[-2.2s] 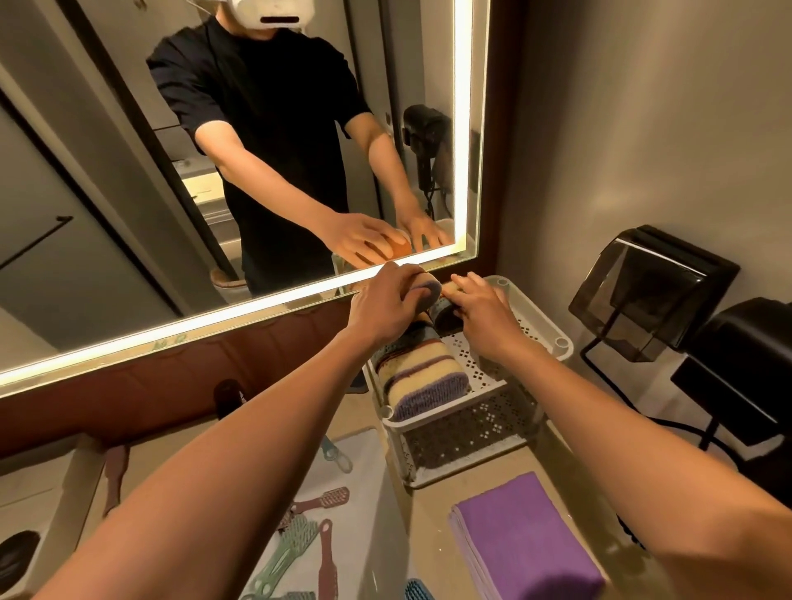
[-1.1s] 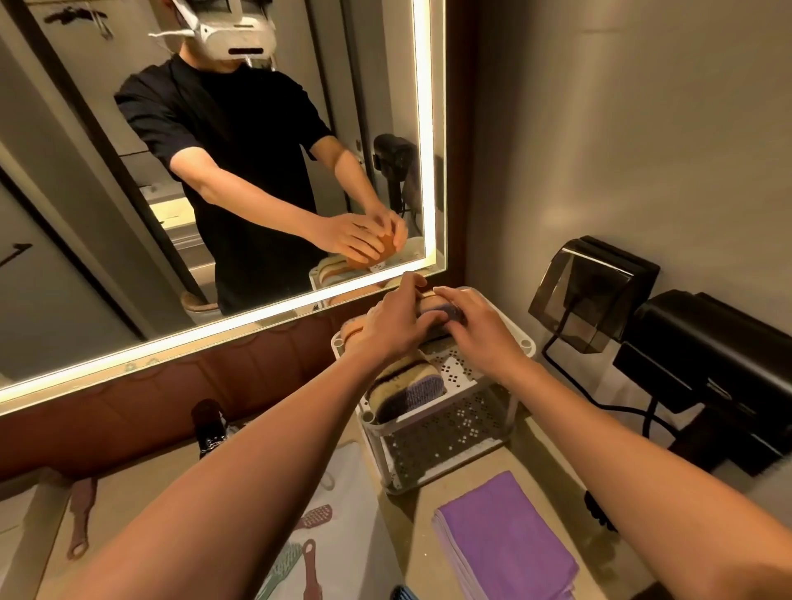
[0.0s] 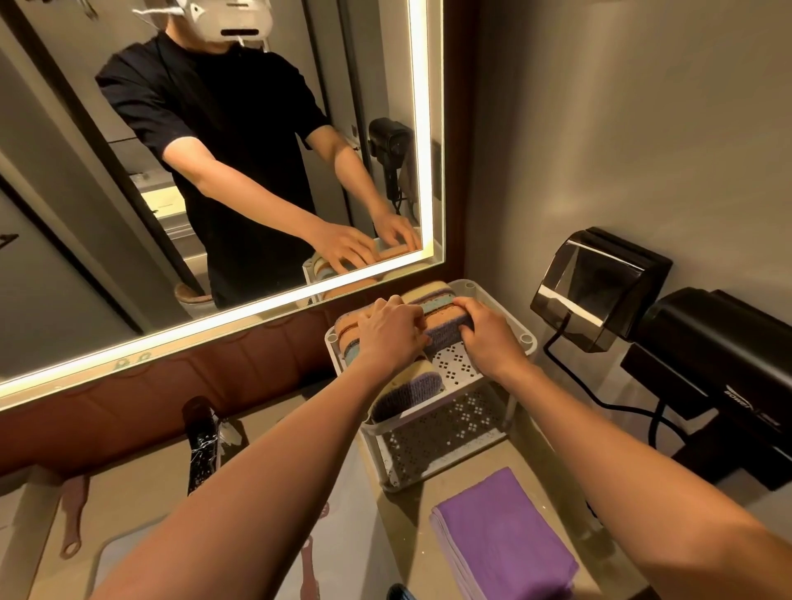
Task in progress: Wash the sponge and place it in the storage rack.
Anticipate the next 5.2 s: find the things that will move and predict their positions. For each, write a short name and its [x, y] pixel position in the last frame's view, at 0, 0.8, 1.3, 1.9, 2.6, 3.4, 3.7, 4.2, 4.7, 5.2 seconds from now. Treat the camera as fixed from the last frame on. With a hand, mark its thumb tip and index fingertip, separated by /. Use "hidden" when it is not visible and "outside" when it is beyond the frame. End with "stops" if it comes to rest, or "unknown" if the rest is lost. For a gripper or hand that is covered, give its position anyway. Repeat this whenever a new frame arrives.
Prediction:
teal sponge with dark scouring pad: hidden hidden hidden hidden [321, 393] [321, 393] [321, 393] [321, 393] [320, 389] [292, 421]
left hand: [429, 329]/[425, 322] [436, 335]/[429, 323] [374, 341]/[376, 311] [229, 433]/[237, 401] outside/[201, 585] outside/[230, 576] [243, 543]/[247, 513] [280, 456]/[279, 431] [289, 435]/[283, 408] [281, 424]/[279, 418]
right hand: [462, 322]/[453, 297] [448, 333]/[448, 291] [388, 343]/[384, 308] [234, 447]/[234, 402] outside/[223, 563] outside/[231, 579] [260, 540]/[253, 507] [292, 448]/[292, 421] [312, 416]/[314, 382] [290, 438]/[298, 398]

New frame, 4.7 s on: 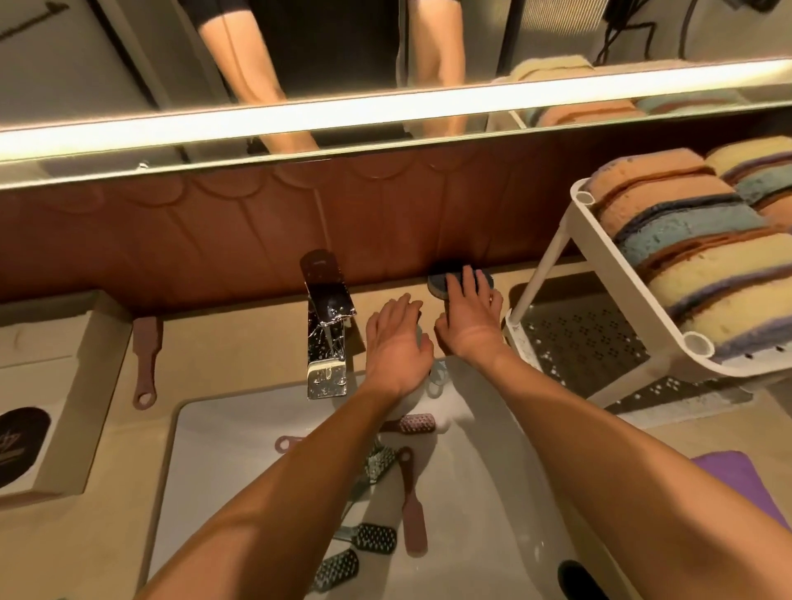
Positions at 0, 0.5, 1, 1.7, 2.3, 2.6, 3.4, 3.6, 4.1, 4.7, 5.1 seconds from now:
teal sponge with dark scouring pad: [458, 283] [435, 315] [440, 397] [436, 466] [450, 412] [513, 360] outside outside outside outside outside
left hand: [423, 332]/[416, 295] [426, 316]/[419, 307] [425, 384]/[422, 388] [392, 482]/[432, 457] [433, 411]/[414, 384] [473, 343]/[444, 314] outside outside outside outside outside
right hand: [445, 315]/[453, 272] [432, 338]/[449, 287] [460, 390]/[462, 374] [452, 439]/[442, 457] [475, 396]/[502, 331] [562, 345]/[583, 307] outside outside outside outside outside

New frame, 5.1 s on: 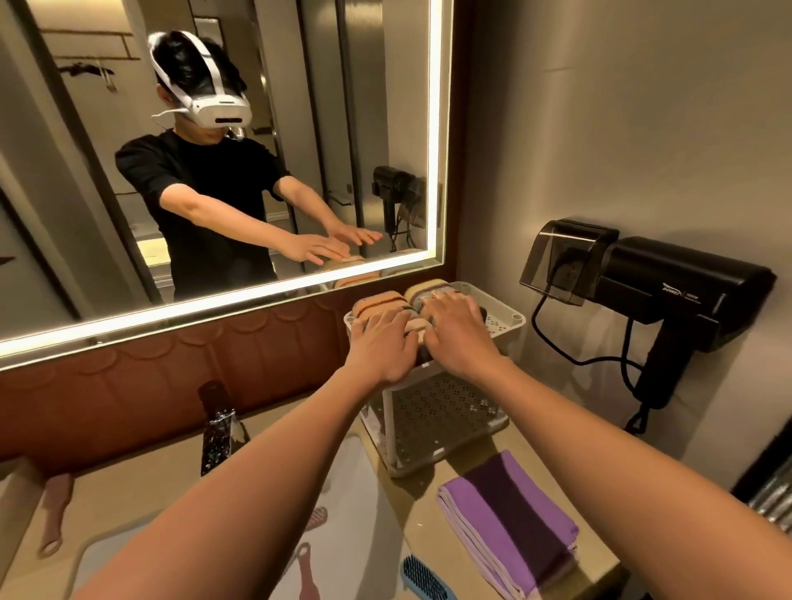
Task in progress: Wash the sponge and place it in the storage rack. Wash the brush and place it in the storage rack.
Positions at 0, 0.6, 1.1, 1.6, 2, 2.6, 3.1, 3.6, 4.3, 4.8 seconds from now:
small blue brush: outside outside outside outside outside outside [264, 545] [319, 473] [367, 413] [376, 416]
small blue brush: outside outside outside outside outside outside [233, 590] [297, 501] [358, 449] [375, 450]
left hand: [415, 328]/[410, 309] [296, 412]/[294, 378] [252, 527]/[250, 485] outside outside outside [287, 541]/[288, 535] [323, 448]/[317, 452] [365, 404]/[364, 410] [390, 406]/[390, 414]
right hand: [425, 326]/[421, 296] [301, 398]/[293, 363] [267, 512]/[255, 485] outside/[273, 590] outside outside [291, 539]/[279, 493] [353, 472]/[344, 463] [397, 440]/[397, 440] [388, 445]/[391, 423]

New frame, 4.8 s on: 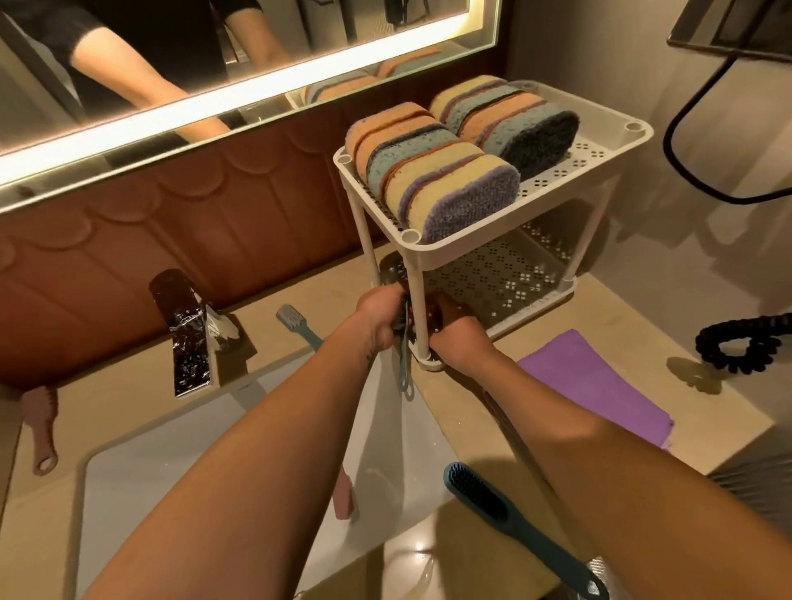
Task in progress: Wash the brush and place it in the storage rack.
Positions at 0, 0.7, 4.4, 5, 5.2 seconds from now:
small blue brush: [401, 303] [427, 302] [433, 269] stops
small blue brush: [405, 353] [404, 301] [437, 306] [448, 280] [449, 278]
left hand: [417, 286]/[418, 295] [438, 311]/[420, 294] [426, 290]/[428, 292] [441, 314]/[425, 298] [440, 316]/[426, 308]
right hand: [418, 333]/[420, 306] [448, 310]/[459, 291] [450, 329]/[466, 290] [430, 317]/[437, 295] [432, 318]/[435, 289]

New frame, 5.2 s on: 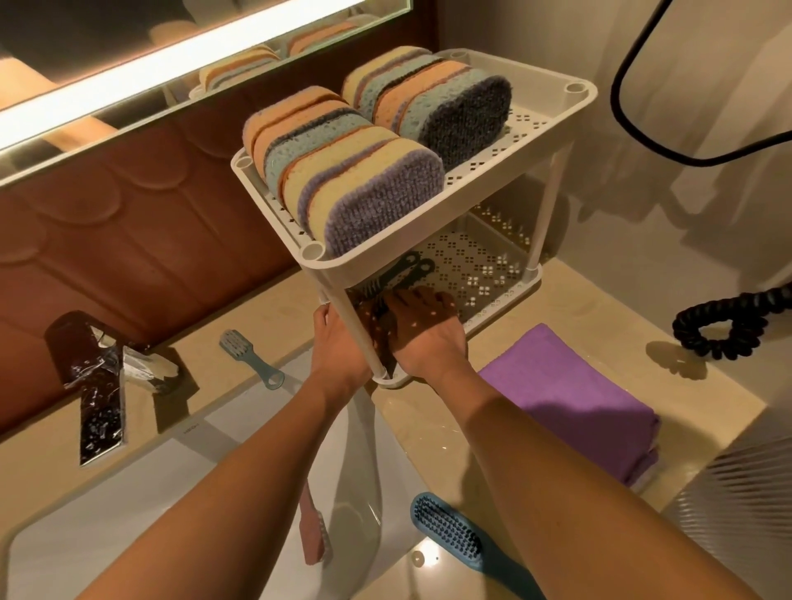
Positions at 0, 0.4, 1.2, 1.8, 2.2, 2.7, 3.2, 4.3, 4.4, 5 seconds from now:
small green brush: hidden hidden hidden hidden hidden [228, 525] [240, 509] [224, 508] [221, 510] [261, 476]
small green brush: hidden hidden hidden hidden hidden [249, 530] [251, 521] [251, 499] [247, 500] [277, 469]
left hand: [391, 328]/[377, 319] [385, 324]/[372, 313] [387, 332]/[371, 314] [339, 364]/[335, 339] [282, 476]/[283, 446] [228, 571]/[228, 549] [235, 535]/[234, 519] [231, 516]/[219, 521] [233, 519]/[216, 523] [267, 487]/[250, 477]
right hand: [387, 328]/[388, 295] [380, 331]/[382, 295] [387, 334]/[383, 286] [408, 344]/[414, 353] [368, 429]/[357, 411] [280, 529]/[267, 512] [256, 519]/[260, 500] [244, 507]/[255, 478] [246, 499]/[248, 478] [270, 469]/[267, 429]

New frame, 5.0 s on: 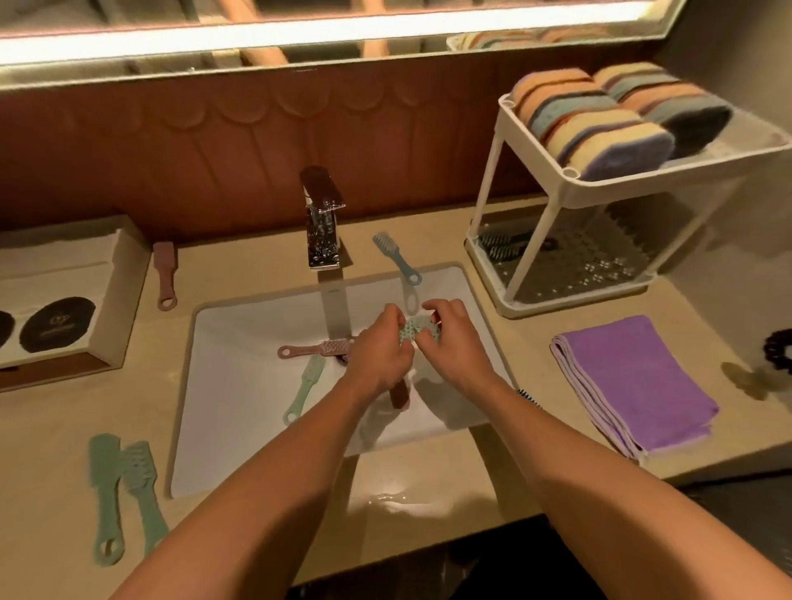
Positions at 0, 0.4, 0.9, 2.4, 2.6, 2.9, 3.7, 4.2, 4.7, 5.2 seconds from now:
small green brush: [407, 332] [470, 300] [498, 273] [521, 260] [525, 254] [531, 247] [552, 254] stops
small green brush: [428, 328] [522, 314] [570, 302] [554, 255] [563, 253] [558, 259] [545, 273] [548, 269] [549, 268] [554, 265]
left hand: [410, 339]/[404, 327] [467, 307]/[464, 300] [488, 276]/[493, 272] [526, 270]/[533, 243] [521, 268]/[523, 246] [511, 277]/[519, 280] [503, 289]/[511, 278] [510, 287]/[513, 262] [511, 287]/[510, 261] [516, 274]/[525, 256]
right hand: [423, 326]/[424, 301] [511, 315]/[512, 295] [537, 281]/[534, 281] [535, 248]/[537, 243] [547, 247]/[551, 242] [561, 230]/[559, 223] [537, 288]/[533, 276] [526, 285]/[525, 277] [530, 283]/[530, 276] [541, 287]/[537, 292]

